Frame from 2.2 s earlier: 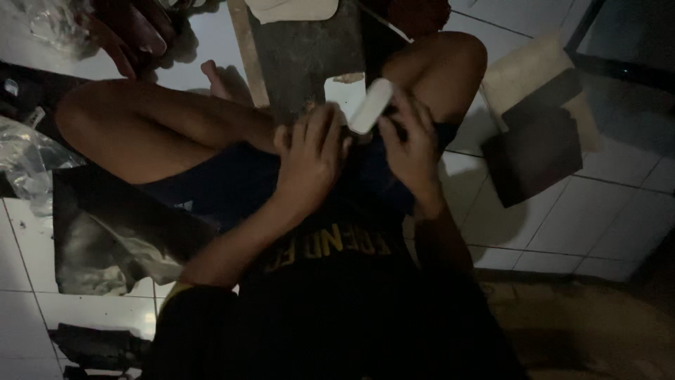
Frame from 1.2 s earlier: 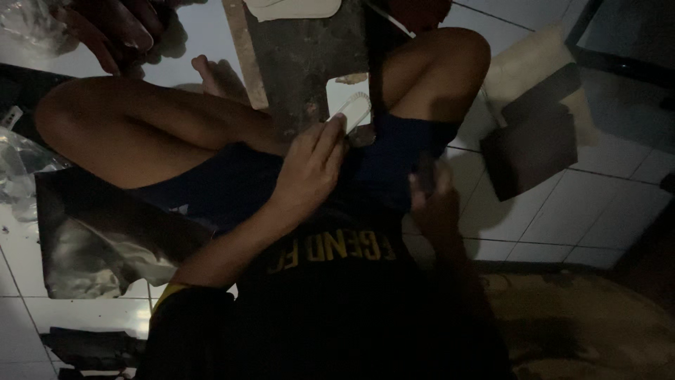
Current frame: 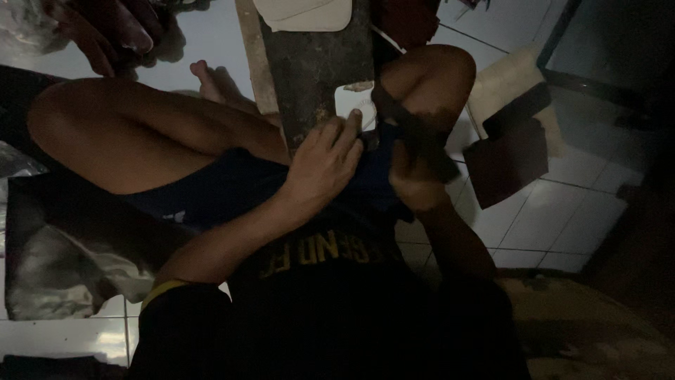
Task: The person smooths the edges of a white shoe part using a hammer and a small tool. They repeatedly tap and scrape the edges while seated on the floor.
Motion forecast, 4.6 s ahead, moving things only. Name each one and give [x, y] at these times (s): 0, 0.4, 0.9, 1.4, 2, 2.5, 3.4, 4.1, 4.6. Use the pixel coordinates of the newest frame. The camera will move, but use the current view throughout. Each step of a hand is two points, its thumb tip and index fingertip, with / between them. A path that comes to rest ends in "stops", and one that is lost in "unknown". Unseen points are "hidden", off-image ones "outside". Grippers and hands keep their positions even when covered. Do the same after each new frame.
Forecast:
white oval shoe part: [360, 111] [361, 111] [362, 109] [360, 104] [355, 87] [354, 90] [344, 102] outside outside
dark hammer: [417, 135] [409, 120] [410, 129] [443, 127] [409, 132] [386, 145] [403, 176] [395, 166] [403, 161]
left hand: [346, 148]/[351, 136] [340, 144]/[350, 124] [343, 144]/[352, 123] [331, 133]/[357, 110] [335, 104]/[355, 81] [329, 102]/[355, 79] [330, 137]/[339, 108] outside outside
right hand: [396, 134]/[398, 110] [390, 133]/[400, 107] [384, 140]/[388, 130] [414, 140]/[410, 156] [388, 146]/[400, 115] [369, 157]/[375, 125] [389, 182]/[410, 161] [391, 176]/[426, 148] [401, 170]/[426, 151]

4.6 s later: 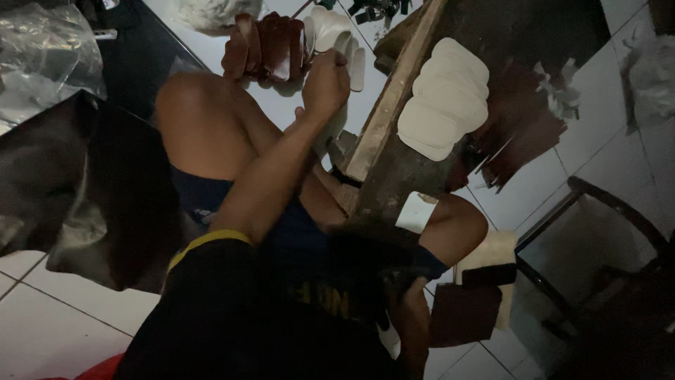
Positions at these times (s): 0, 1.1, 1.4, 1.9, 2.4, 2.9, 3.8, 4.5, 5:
white oval shoe part: [343, 46] [338, 44] [347, 44] [338, 70] [338, 70] [338, 70] hidden hidden hidden
white oval shoe part: hidden hidden hidden [424, 119] [444, 170] [447, 199] [410, 218] [411, 224] [418, 225]
left hand: [343, 66]/[343, 61] [350, 72]/[348, 64] [350, 74]/[353, 64] [352, 245]/[367, 176] [357, 239]/[369, 159] [359, 234]/[365, 160] [399, 210]/[426, 198] [396, 221]/[411, 212] [398, 223]/[416, 219]
right hand: [388, 281]/[413, 277] [384, 283]/[407, 279] [404, 281]/[413, 290] [414, 140]/[442, 103] [445, 185]/[457, 184] [439, 210]/[444, 204] [419, 220]/[425, 207] [418, 226]/[420, 217] [435, 220]/[437, 208]

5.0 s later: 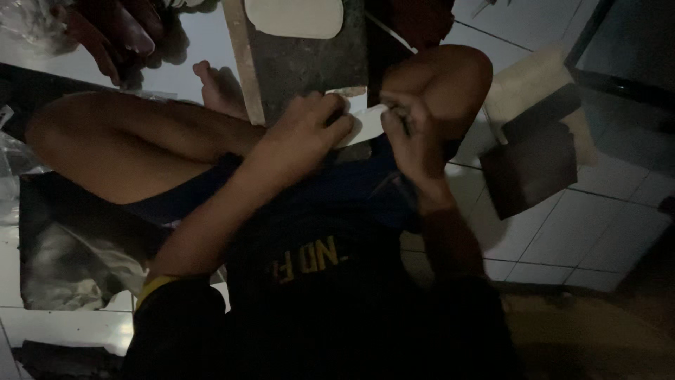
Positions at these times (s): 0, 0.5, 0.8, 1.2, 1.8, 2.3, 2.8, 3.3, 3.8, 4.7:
white oval shoe part: [363, 125] [369, 122] [375, 123] [384, 123] [365, 139] [369, 139] [369, 142] [372, 144] [375, 147] [368, 150]
left hand: [336, 137]/[352, 121] [344, 137]/[358, 120] [353, 139]/[367, 124] [358, 145]/[368, 125] [347, 131]/[350, 117] [355, 133]/[348, 116] [354, 134]/[348, 116] [354, 133]/[346, 118] stops
right hand: [381, 107]/[382, 89] [373, 101]/[371, 100] [378, 101]/[375, 102] [389, 105]/[413, 82] [364, 125]/[371, 121] stops

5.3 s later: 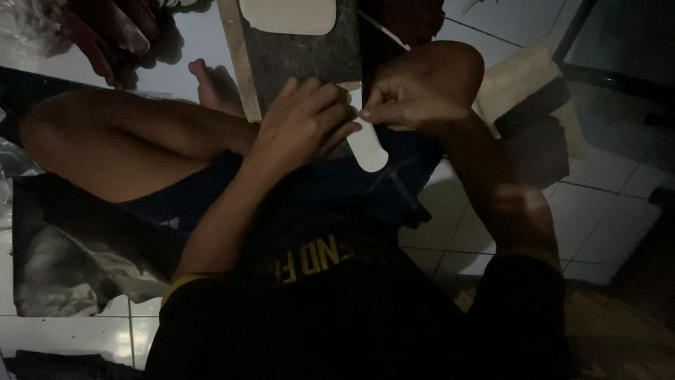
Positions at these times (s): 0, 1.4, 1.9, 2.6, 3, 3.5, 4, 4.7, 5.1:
white oval shoe part: [366, 145] [354, 150] [347, 150] [344, 147] [346, 145] [349, 144] [355, 136] [358, 126] [356, 129]
left hand: [354, 128]/[348, 114] [355, 130]/[346, 117] [355, 128]/[346, 114] [355, 130]/[346, 117] [356, 130]/[348, 118] [354, 129]/[352, 119] [348, 136]/[352, 125] [341, 140]/[350, 125] [340, 139]/[352, 121]
right hand: [362, 115]/[371, 119] [361, 121]/[372, 121] [364, 123]/[371, 120] [365, 117]/[373, 120] [364, 122]/[369, 118] [365, 122]/[372, 119] [362, 119]/[375, 119] [377, 81]/[371, 99] [355, 96]/[355, 103]

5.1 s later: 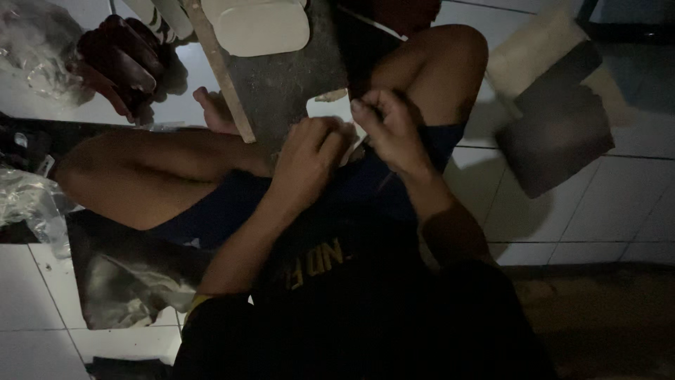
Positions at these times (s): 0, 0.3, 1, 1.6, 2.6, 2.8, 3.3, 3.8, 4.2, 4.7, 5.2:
white oval shoe part: [355, 135] [355, 136] [369, 128] [363, 134] [369, 138] [372, 135] [372, 139] [372, 143] [369, 146] [365, 148] [362, 150]
left hand: [340, 147]/[349, 128] [339, 148]/[348, 131] [344, 140]/[353, 129] [349, 131]/[343, 116] [350, 132]/[344, 115] [350, 132]/[343, 116] [349, 131]/[340, 118] [349, 132]/[342, 119] stops
right hand: [352, 102]/[354, 107] [361, 100]/[360, 111] [370, 107]/[370, 91] [363, 122]/[370, 116] [361, 123]/[369, 120] [363, 120]/[371, 121] [360, 120]/[369, 120] [358, 120]/[366, 120] [360, 123]/[365, 116] [358, 121]/[369, 115] [360, 121]/[372, 115]

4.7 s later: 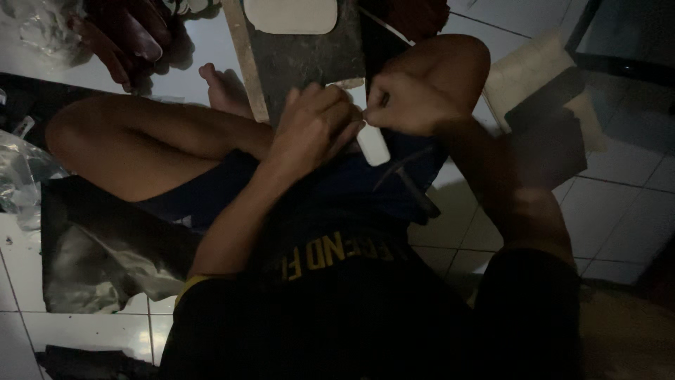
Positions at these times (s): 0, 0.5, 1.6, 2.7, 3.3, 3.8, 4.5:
white oval shoe part: [371, 142] [368, 145] [359, 145] [354, 143] [358, 139] [362, 135] [361, 123]
left hand: [357, 125]/[353, 113] [356, 123]/[354, 115] [360, 127]/[357, 117] [359, 130]/[355, 120] [354, 131]/[357, 121] [352, 139]/[359, 129] [348, 134]/[344, 112]
right hand: [366, 116]/[376, 112] [367, 117]/[378, 114] [367, 115]/[377, 112] [367, 116]/[377, 115] [368, 118]/[379, 114] [363, 117]/[378, 116] [364, 107]/[368, 96]

